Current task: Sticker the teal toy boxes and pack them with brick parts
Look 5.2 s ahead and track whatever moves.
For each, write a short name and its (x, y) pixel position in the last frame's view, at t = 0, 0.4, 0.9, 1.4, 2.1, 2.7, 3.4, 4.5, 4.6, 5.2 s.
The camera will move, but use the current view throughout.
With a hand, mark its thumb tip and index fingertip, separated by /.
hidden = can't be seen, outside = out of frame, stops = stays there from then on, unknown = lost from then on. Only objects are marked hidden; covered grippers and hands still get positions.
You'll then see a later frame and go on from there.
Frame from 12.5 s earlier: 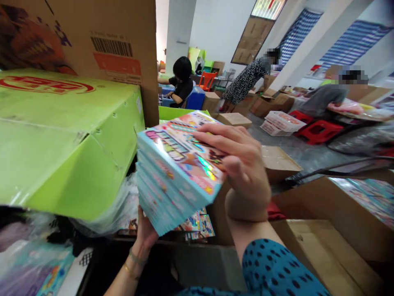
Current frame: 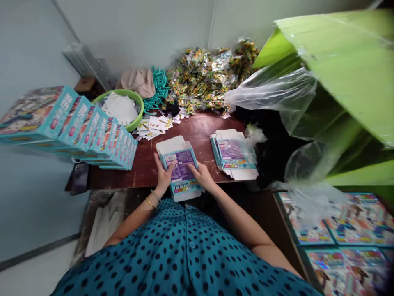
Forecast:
teal toy box with purple back: (181, 169) (174, 187) (171, 189) (175, 186) (177, 188) (178, 188) (186, 151) (176, 162) (177, 163) (170, 152)
left hand: (171, 163)/(161, 153) (166, 169)/(168, 167) (164, 168)/(167, 163) unknown
right hand: (187, 166)/(183, 161) (187, 169)/(183, 174) (172, 166)/(171, 166) (177, 169)/(171, 168) (182, 177)/(179, 173) (181, 180)/(176, 175) (181, 160)/(178, 151) (175, 166)/(170, 157) (175, 167)/(170, 158) (195, 130)/(194, 119)

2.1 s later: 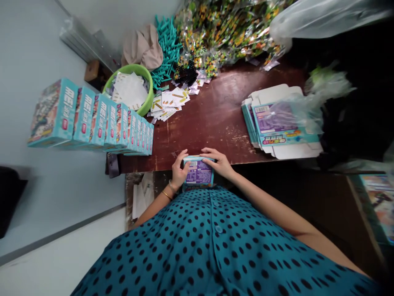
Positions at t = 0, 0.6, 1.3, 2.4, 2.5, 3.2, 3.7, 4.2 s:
teal toy box with purple back: (198, 172) (199, 173) (204, 131) (193, 145) (195, 146) (187, 133) (202, 161) (205, 155)
left hand: (189, 162)/(189, 155) (188, 163)/(191, 160) (168, 144)/(164, 136) (172, 144)/(171, 144) (173, 143)/(170, 141) (176, 140)/(172, 133) (210, 149)/(211, 142) (228, 146)/(224, 143)
right hand: (204, 160)/(199, 156) (202, 164)/(196, 159) (198, 143)/(194, 133) (192, 151)/(186, 141) (192, 151)/(186, 141) (216, 99)/(213, 84) (249, 68)/(255, 71) (216, 102)/(215, 104)

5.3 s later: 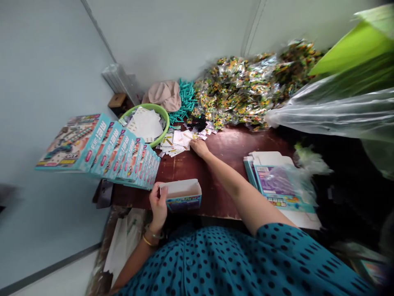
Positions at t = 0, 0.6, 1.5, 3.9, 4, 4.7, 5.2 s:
teal toy box with purple back: (180, 196) (174, 191) (177, 200) (188, 187) (188, 187) (188, 187) (182, 180)
clear bag of brick parts: hidden hidden hidden (184, 159) (182, 161) (182, 171) (203, 173)
teal plastic tube: hidden hidden hidden hidden hidden (177, 153) (209, 168)
left hand: (165, 185)/(166, 188) (159, 185)/(160, 188) (161, 193)/(162, 195) (185, 152)/(186, 153) (185, 153)/(188, 157) (181, 152)/(185, 155) (218, 184)/(212, 176)
right hand: (191, 144)/(191, 145) (188, 148)/(189, 149) (189, 158)/(194, 161) (187, 158)/(183, 150) (187, 129)/(184, 130) (185, 164)/(179, 164) (210, 177)/(210, 175)

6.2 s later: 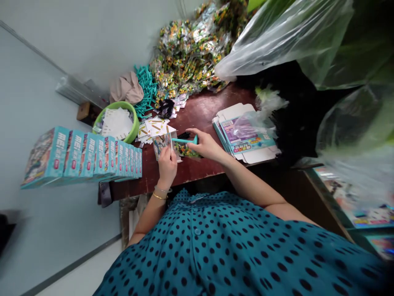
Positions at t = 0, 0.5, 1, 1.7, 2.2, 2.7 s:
clear bag of brick parts: (185, 150) (180, 154) (174, 149) hidden hidden hidden
left hand: (173, 149)/(176, 146) (173, 149)/(177, 153) (166, 139)/(169, 145) (161, 146)/(146, 140) (157, 145)/(159, 140) (153, 149)/(157, 139)
right hand: (189, 144)/(185, 130) (180, 144)/(177, 139) (179, 141)/(184, 119) (166, 144)/(167, 129) (168, 139)/(159, 141) (163, 143)/(157, 142)

